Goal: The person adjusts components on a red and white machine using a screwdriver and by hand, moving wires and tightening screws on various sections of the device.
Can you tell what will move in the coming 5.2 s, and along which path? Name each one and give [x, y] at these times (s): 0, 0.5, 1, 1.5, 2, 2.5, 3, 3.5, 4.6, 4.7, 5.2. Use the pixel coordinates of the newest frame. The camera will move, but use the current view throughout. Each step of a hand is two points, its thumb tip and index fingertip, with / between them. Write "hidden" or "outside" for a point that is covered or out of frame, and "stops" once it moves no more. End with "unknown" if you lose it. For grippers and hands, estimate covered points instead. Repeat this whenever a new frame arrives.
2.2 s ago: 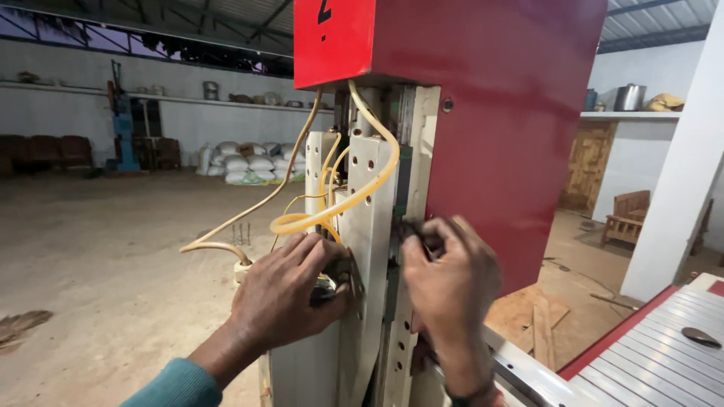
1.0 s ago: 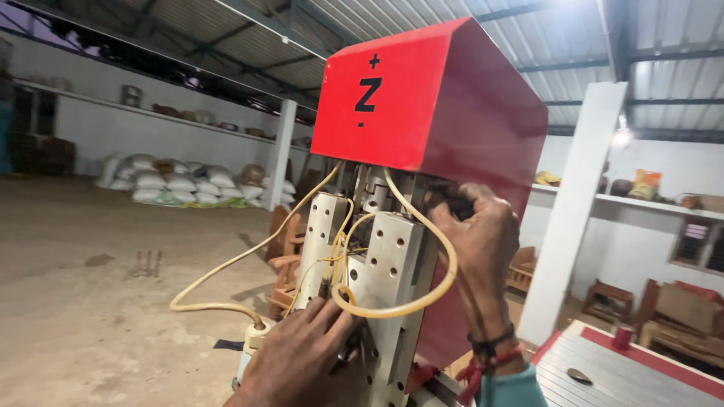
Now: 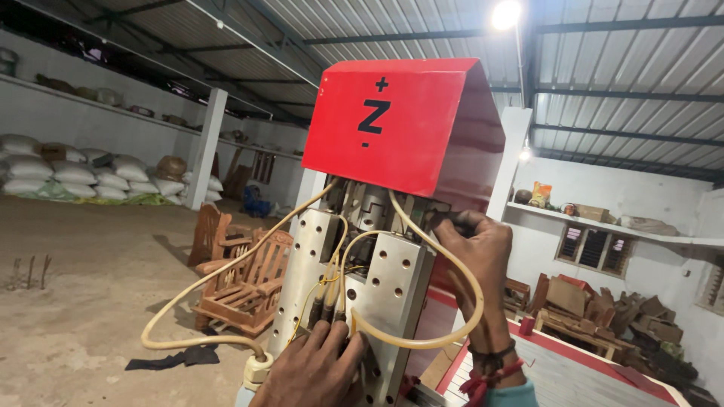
right hand: [441, 218]/[440, 228] [434, 226]/[432, 232] [435, 217]/[434, 225] [429, 225]/[429, 233] [435, 218]/[435, 227] [435, 221]/[438, 228] [430, 225]/[435, 232] [433, 218]/[432, 222] [433, 225]/[434, 232] [434, 220]/[436, 227] [427, 220]/[434, 223]

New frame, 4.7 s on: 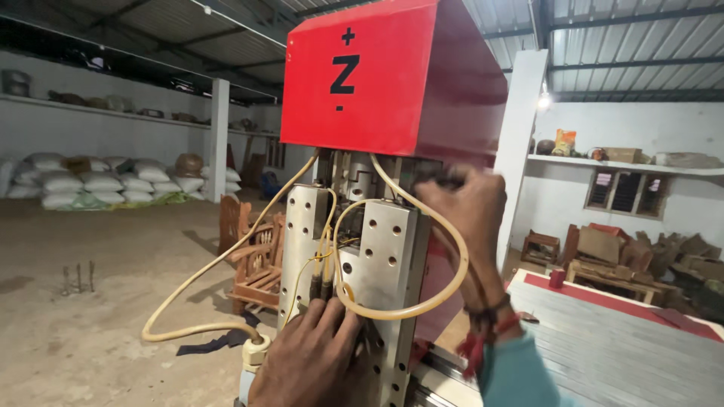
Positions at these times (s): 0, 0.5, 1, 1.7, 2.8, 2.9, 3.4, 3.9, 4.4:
small dark abrasive pad: [442, 180] [438, 182] [449, 184] [430, 180] [440, 186] [438, 184] [436, 175] [444, 176] [440, 200]
right hand: [425, 181]/[430, 188] [418, 182]/[427, 184] [437, 179]/[430, 186] [411, 181]/[420, 185] [420, 185]/[418, 194] [416, 185]/[418, 196] [421, 175]/[417, 180] [428, 173]/[427, 171] [423, 193]/[430, 193]

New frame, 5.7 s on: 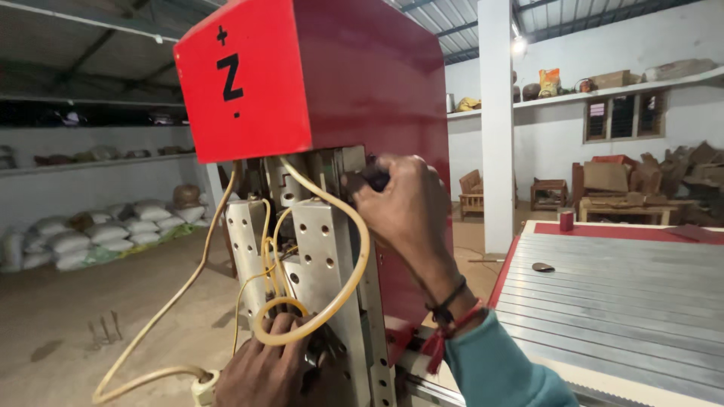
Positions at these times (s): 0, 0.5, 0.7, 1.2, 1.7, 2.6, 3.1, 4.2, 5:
small dark abrasive pad: [366, 179] [361, 161] [367, 174] [366, 177] [364, 175] [362, 189] [363, 187] [358, 192] [359, 195]
left hand: [317, 365]/[304, 313] [319, 369]/[305, 321] [316, 372]/[307, 319] [316, 373]/[307, 320] [316, 370]/[306, 325] [325, 366]/[308, 324] [329, 369]/[311, 329] [320, 380]/[305, 354] [320, 377]/[306, 350]
right hand: [356, 174]/[368, 176] [356, 173]/[365, 171] [355, 176]/[362, 170] [362, 179]/[367, 170] [364, 181]/[371, 179] [354, 184]/[367, 182] [344, 192]/[349, 186] [339, 188]/[361, 193] [334, 197]/[352, 143]

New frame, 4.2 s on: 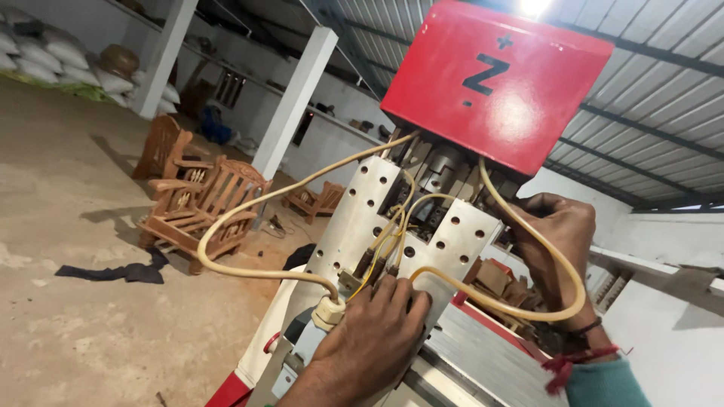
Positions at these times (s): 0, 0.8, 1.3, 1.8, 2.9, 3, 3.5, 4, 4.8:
small dark abrasive pad: [523, 210] [521, 213] [517, 193] [510, 194] [512, 192] [506, 193] [507, 202] [512, 196] [516, 195]
right hand: [509, 197]/[520, 211] [505, 202]/[539, 172] [485, 186]/[539, 148] [508, 193]/[552, 147] [495, 189]/[568, 128] [496, 195]/[563, 129] [504, 204]/[570, 133] [499, 192]/[574, 134] [518, 196]/[581, 126]

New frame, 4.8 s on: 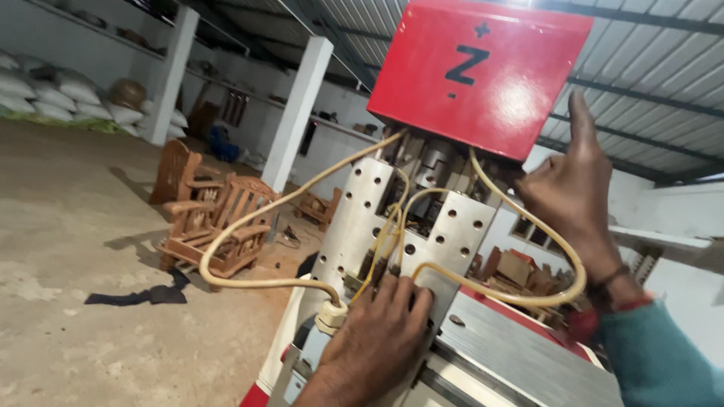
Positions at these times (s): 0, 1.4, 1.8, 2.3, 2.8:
small dark abrasive pad: [514, 177] [575, 190] [528, 183] [510, 174] [512, 171]
left hand: [420, 330]/[415, 300] [407, 334]/[408, 294] [407, 330]/[408, 295] stops
right hand: [515, 179]/[572, 101] [539, 187]/[564, 158] [534, 211]/[533, 180] [515, 200]/[505, 177] [519, 208]/[515, 184]

